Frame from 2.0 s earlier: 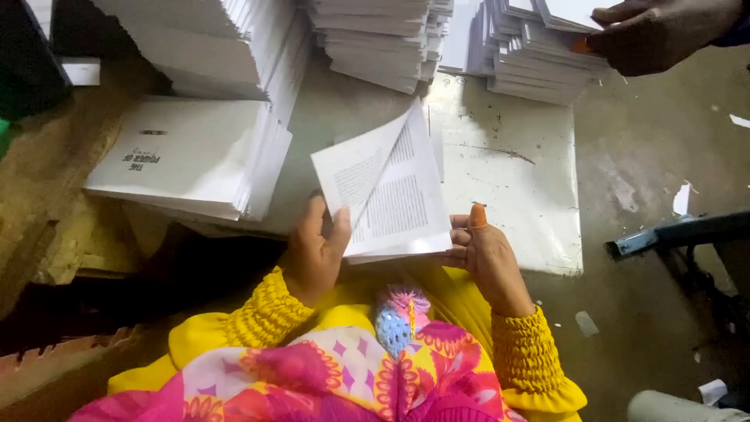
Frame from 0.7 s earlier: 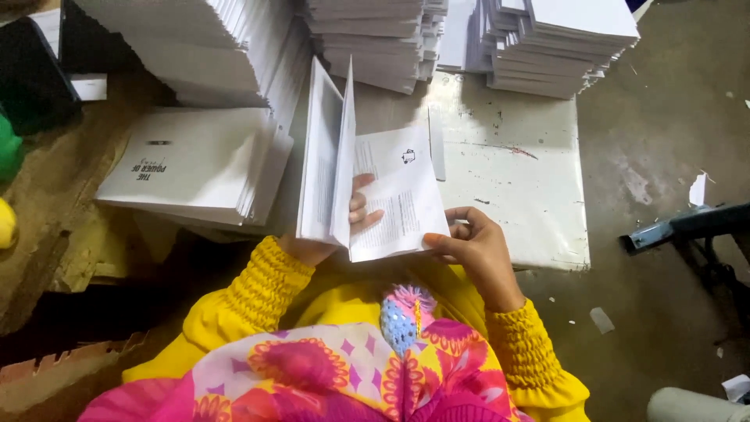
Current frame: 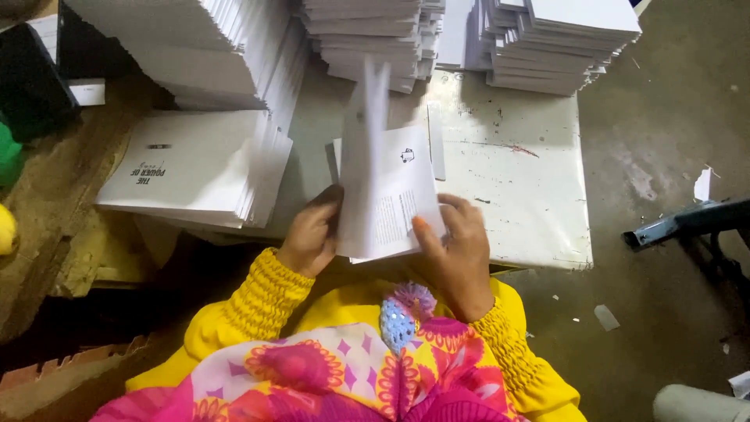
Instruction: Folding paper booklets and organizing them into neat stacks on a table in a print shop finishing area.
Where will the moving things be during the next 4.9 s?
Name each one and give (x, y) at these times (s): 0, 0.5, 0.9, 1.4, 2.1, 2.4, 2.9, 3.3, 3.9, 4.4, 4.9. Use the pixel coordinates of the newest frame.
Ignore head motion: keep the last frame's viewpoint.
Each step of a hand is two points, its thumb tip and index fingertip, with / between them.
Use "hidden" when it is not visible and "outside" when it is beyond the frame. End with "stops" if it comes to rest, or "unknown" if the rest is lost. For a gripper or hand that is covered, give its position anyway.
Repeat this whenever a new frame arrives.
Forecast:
bundle of folded printed sheets: (381, 182) (374, 176) (367, 169) (359, 168) (365, 176) (365, 174) (356, 180) (359, 185) (319, 179) (323, 178) (309, 190)
left hand: (341, 191)/(361, 187) (333, 185)/(333, 175) (333, 177)/(326, 164) (334, 185)/(349, 190) (353, 187)/(371, 181) (350, 189)/(367, 186) (327, 186)/(344, 176) (309, 181)/(319, 164) (331, 182)/(352, 169) (308, 187)/(333, 183) (313, 178)/(342, 157)
right hand: (419, 214)/(424, 217) (423, 235)/(414, 217) (416, 251)/(417, 220) (423, 226)/(448, 190) (415, 221)/(451, 193) (402, 224)/(436, 193) (426, 201)/(424, 203) (386, 257)/(382, 227) (424, 229)/(456, 200) (386, 228)/(425, 190) (416, 212)/(424, 182)

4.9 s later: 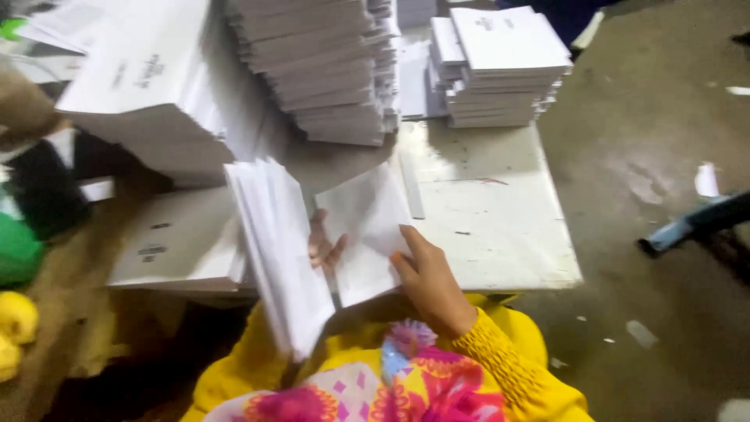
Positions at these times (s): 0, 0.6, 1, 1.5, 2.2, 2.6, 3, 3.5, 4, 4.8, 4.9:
bundle of folded printed sheets: (293, 249) (327, 244) (306, 244) (319, 238) (296, 269) (327, 249) (328, 214) (404, 245) (402, 212) (402, 195) (409, 183)
left hand: (296, 237)/(320, 214) (313, 238)/(324, 214) (291, 243)/(306, 231) (307, 249)/(318, 242) (298, 233)/(317, 224) (277, 238)/(300, 220) (277, 210)/(281, 174) (329, 269)/(341, 243) (356, 224)/(359, 205) (362, 216)/(360, 200) (371, 207)/(356, 193)
right hand: (395, 255)/(400, 225) (368, 319)/(357, 278) (421, 262)/(434, 264) (387, 261)/(414, 262) (394, 258)/(394, 230) (365, 299)/(343, 274) (448, 286)/(409, 309) (451, 252)/(448, 231) (407, 236)/(421, 206) (411, 215)/(423, 210) (420, 204)/(424, 208)

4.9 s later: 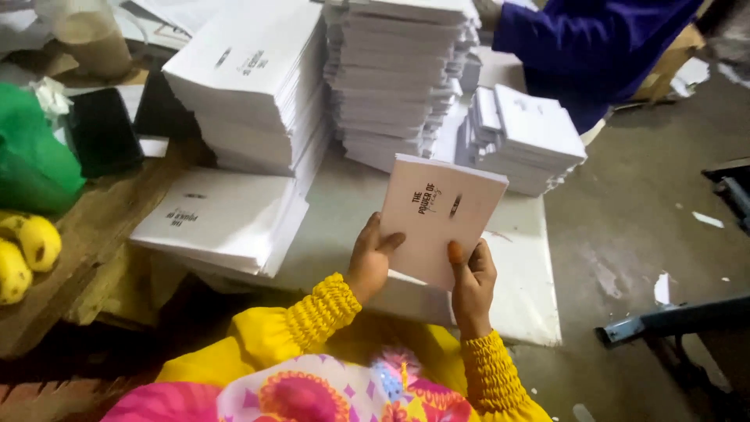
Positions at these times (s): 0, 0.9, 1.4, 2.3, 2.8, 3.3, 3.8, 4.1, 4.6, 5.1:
bundle of folded printed sheets: (438, 220) (485, 209) (494, 209) (498, 207) (474, 211) (348, 240) (340, 238) stops
folded title-page sheet: hidden hidden hidden hidden hidden (423, 244) (396, 242) (391, 239) (396, 240) (399, 244)
flat metal creasing strip: (431, 217) (431, 217) (431, 217) (431, 217) hidden hidden hidden hidden (444, 253) (453, 257)
left hand: (406, 232)/(389, 217) (449, 203)/(462, 198) (462, 224)/(470, 205) (454, 217)/(465, 202) (440, 227)/(449, 194) (326, 258)/(330, 218) (381, 300)/(378, 278) (379, 289)/(376, 279) (379, 293)/(370, 284) (377, 281)/(374, 272)
right hand: (452, 241)/(453, 245) (505, 222)/(496, 215) (499, 223)/(485, 211) (508, 221)/(504, 207) (496, 226)/(487, 220) (444, 248)/(446, 243) (446, 224)/(430, 234) (420, 220)/(431, 216) (448, 266)/(448, 251) (423, 264)/(437, 263)

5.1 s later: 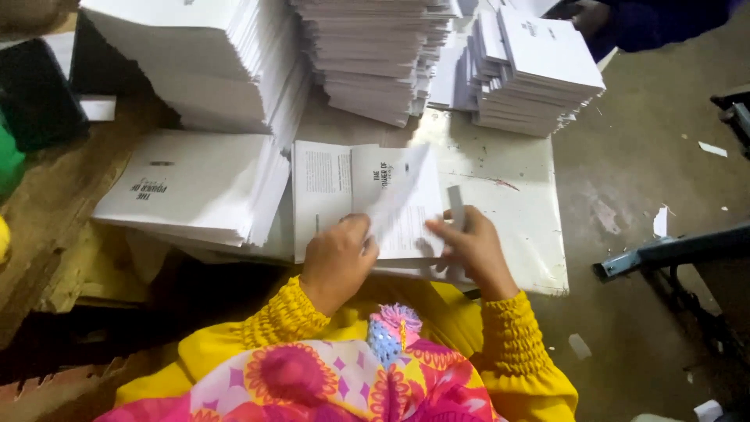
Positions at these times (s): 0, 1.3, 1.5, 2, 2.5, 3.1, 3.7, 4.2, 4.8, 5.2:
folded title-page sheet: (396, 202) (483, 197) (481, 198) (486, 198) (485, 198) (484, 199) (485, 198) (487, 198) (479, 196) (478, 193)
flat metal creasing strip: (456, 211) (537, 203) (534, 202) (537, 201) (536, 208) (538, 210) (538, 209) (538, 207) (482, 226) (445, 232)
left hand: (374, 243)/(370, 234) (470, 252)/(483, 229) (468, 258)/(476, 233) (455, 242)/(469, 214) (457, 243)/(474, 223) (463, 267)/(484, 248) (465, 271)/(484, 252) (466, 273)/(488, 255) (475, 281)/(483, 260) (461, 278)/(474, 267)
right hand: (423, 222)/(438, 218) (497, 222)/(521, 210) (496, 228)/(525, 214) (495, 228)/(528, 225) (500, 239)/(517, 227) (503, 243)/(521, 234) (499, 246)/(517, 235) (499, 242)/(517, 235) (494, 234)/(488, 231) (463, 239)/(435, 217)

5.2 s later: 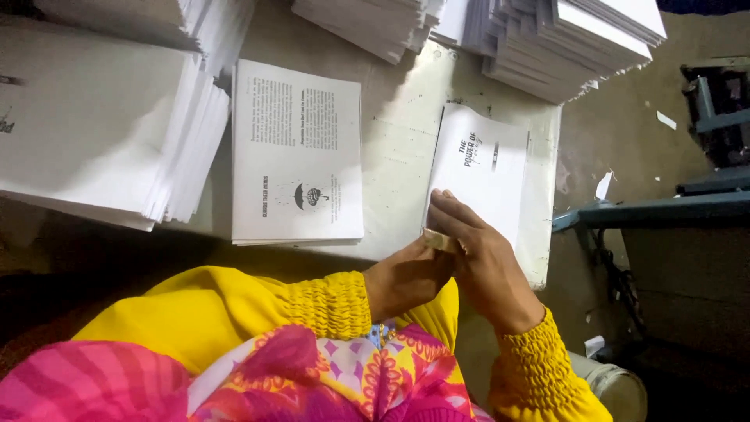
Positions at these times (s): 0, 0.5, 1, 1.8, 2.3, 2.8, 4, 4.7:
folded title-page sheet: (478, 178) (475, 170) (476, 188) (471, 181) (469, 189) (475, 176) (475, 190) (485, 200)
flat metal creasing strip: (442, 241) (424, 211) (428, 133) (411, 263) (473, 206) (431, 193) (428, 244) (440, 200)
left hand: (438, 269)/(455, 260) (442, 266)/(445, 264) (449, 267)/(461, 249) (446, 270)/(452, 255) (455, 274)/(462, 253) (441, 272)/(457, 254) (433, 172)/(433, 163) (301, 227)/(304, 181)
right hand: (455, 238)/(424, 206) (447, 208)/(419, 183) (448, 133)/(432, 116) (427, 259)/(404, 254) (464, 218)/(453, 218) (455, 190)/(448, 189) (435, 239)/(426, 238) (439, 204)/(448, 185)

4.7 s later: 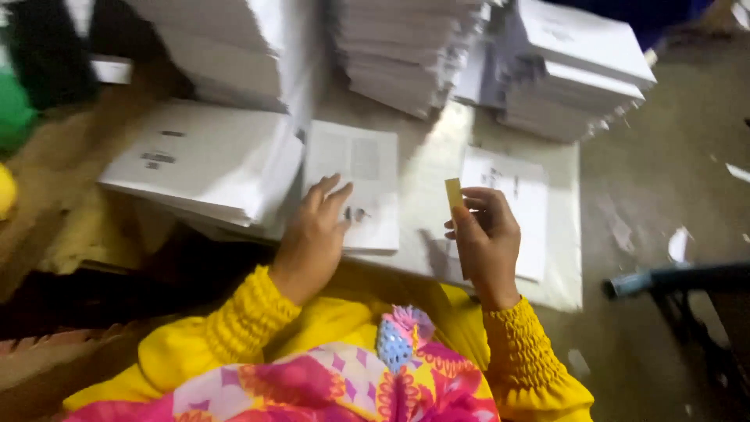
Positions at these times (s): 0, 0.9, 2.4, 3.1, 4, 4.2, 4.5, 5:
bundle of folded printed sheets: (353, 185) (361, 183) (425, 196) (426, 207) (435, 205) (443, 209) stops
flat metal creasing strip: (455, 199) (400, 146) stops
left hand: (347, 223)/(350, 186) (343, 182)/(320, 167) (394, 219)/(413, 196) (393, 223)/(413, 199) (402, 229)/(412, 199) (400, 227)/(415, 200) (409, 234)/(418, 201) (409, 238)/(420, 206)
right hand: (456, 207)/(464, 192) (401, 229)/(398, 211) (382, 254)/(420, 216) (435, 248)/(441, 206) (465, 253)/(469, 209) (471, 253)/(477, 212) (475, 251)/(470, 227) (470, 252)/(451, 239)

